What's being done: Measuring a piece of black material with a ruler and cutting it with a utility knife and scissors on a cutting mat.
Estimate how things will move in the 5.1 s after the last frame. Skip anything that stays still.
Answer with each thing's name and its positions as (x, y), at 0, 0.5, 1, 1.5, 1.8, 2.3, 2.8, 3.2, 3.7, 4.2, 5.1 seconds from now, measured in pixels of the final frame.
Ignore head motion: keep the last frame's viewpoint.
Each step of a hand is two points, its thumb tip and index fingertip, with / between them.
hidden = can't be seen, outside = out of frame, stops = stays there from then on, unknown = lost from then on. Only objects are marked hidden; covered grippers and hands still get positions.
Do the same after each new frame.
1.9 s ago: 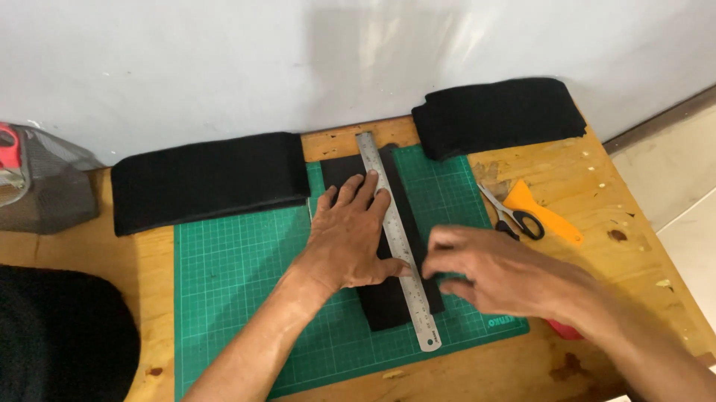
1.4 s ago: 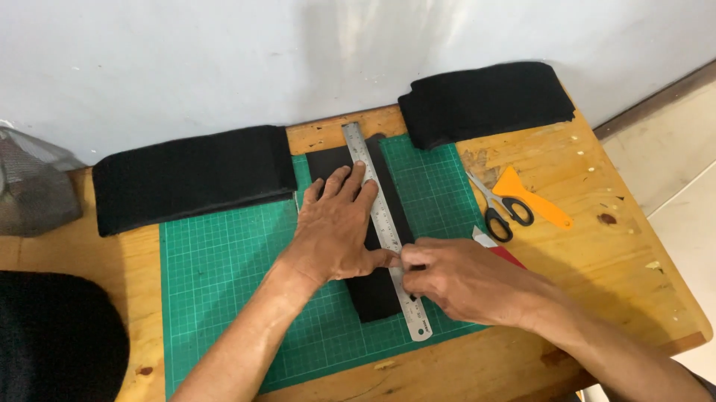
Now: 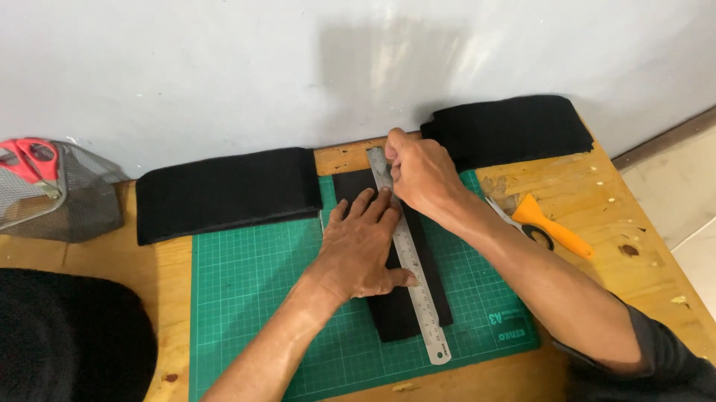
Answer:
steel ruler: (408, 255) (408, 254) (411, 257) (416, 269) (417, 269) (416, 267) stops
left hand: (416, 283)/(398, 210) (416, 283)/(397, 209) (419, 285)/(398, 209) (426, 299)/(404, 221) stops
right hand: (395, 176)/(392, 158) (421, 230)/(420, 210) (441, 289)/(438, 265) (447, 276)/(439, 258) (409, 188)/(407, 173) (399, 182)/(392, 168) (404, 176)/(396, 166) (401, 173)/(390, 166) (395, 178)/(391, 174) (416, 223)/(407, 218) (476, 325)/(481, 337)

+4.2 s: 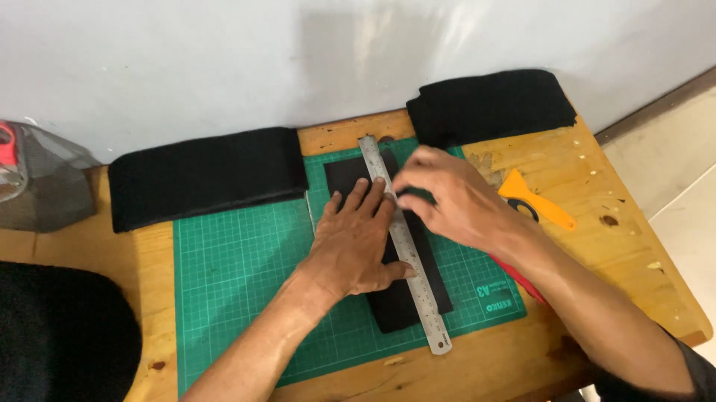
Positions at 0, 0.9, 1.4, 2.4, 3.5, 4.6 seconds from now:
right hand: (404, 199)/(394, 195) (466, 297)/(471, 307) (448, 294)/(448, 307) (424, 228)/(418, 234) (383, 155)/(376, 144) (382, 154)/(375, 141)

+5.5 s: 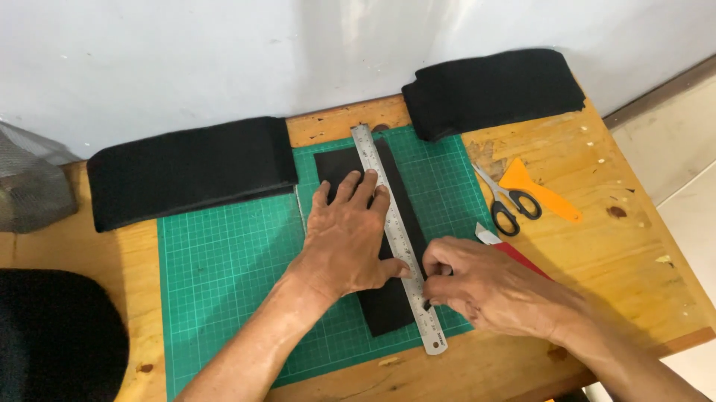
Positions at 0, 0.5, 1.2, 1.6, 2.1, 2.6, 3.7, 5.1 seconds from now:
red utility knife: (519, 259) (523, 268) (436, 194) (418, 186) (415, 188) (412, 186) (507, 239) (507, 239)
left hand: (408, 274)/(384, 189) (409, 275)/(384, 190) (410, 277)/(385, 193) (409, 276)/(386, 194) (410, 276)/(385, 194) (410, 286)/(386, 199) stops
right hand: (468, 296)/(455, 306) (515, 279)/(530, 265) (430, 202)/(420, 168) (413, 192)/(403, 156) (409, 193)/(402, 157) (404, 192)/(401, 155) (470, 309)/(438, 302) (467, 301)/(449, 305)

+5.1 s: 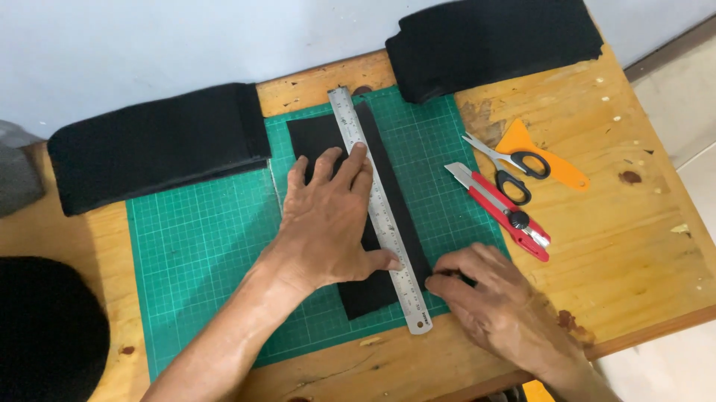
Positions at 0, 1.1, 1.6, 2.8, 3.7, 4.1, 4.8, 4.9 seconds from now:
red utility knife: (501, 210) (501, 210) (501, 210) (501, 210) (525, 199) (488, 202) (390, 158) (390, 158)
left hand: (400, 266)/(368, 165) (393, 259)/(368, 166) (394, 269)/(362, 170) (394, 270)/(364, 171) (407, 250)/(367, 161) (402, 256)/(366, 158) (394, 260)/(362, 170) (394, 260)/(362, 171)
right hand: (450, 282)/(430, 286) (404, 280)/(407, 288) (376, 111)/(369, 90) (425, 110)/(418, 95) (522, 231)/(527, 191) (470, 228)/(479, 171) (381, 175)/(378, 121) (381, 173)/(379, 122)

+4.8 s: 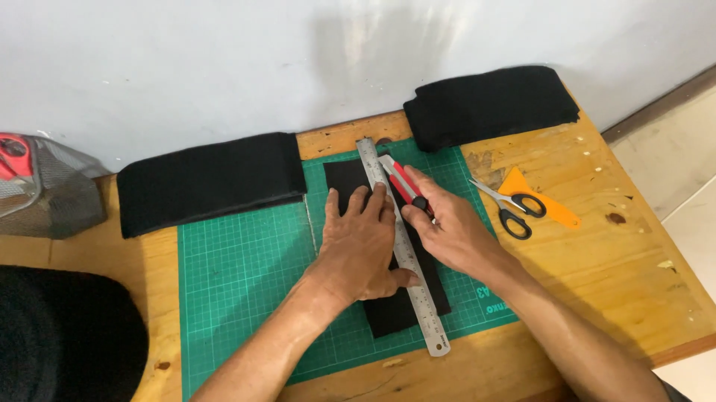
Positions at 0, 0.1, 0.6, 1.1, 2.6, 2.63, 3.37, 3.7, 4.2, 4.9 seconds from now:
red utility knife: (413, 195) (413, 196) (404, 194) (397, 193) (403, 224) (403, 225) (421, 268) (428, 288) (442, 323) (463, 376)
right hand: (406, 209)/(403, 165) (406, 207)/(403, 166) (400, 212)/(397, 165) (402, 218)/(393, 168) (418, 249)/(398, 194) (418, 250)/(399, 195) (426, 292)/(409, 233) (437, 313)/(423, 253) (449, 353)/(434, 285) outside/(451, 335)

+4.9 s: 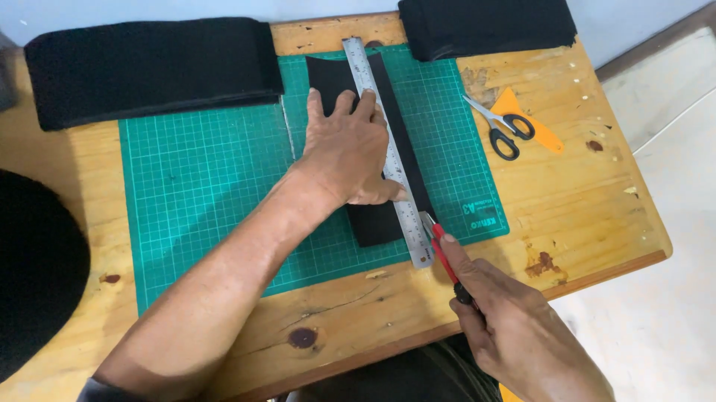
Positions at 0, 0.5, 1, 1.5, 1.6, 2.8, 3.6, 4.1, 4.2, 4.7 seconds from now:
red utility knife: (454, 275) (492, 291) (408, 99) (401, 95) (401, 97) (389, 96) (396, 129) (409, 164) (411, 171) (428, 211)
right hand: (459, 304)/(443, 238) (483, 316)/(473, 237) (404, 131)/(405, 68) (394, 122)/(391, 63) (395, 121)/(392, 65) (396, 123)/(381, 63) (409, 156)/(389, 96) (416, 191)/(396, 126) (418, 197)/(402, 139) (436, 239)/(416, 175)

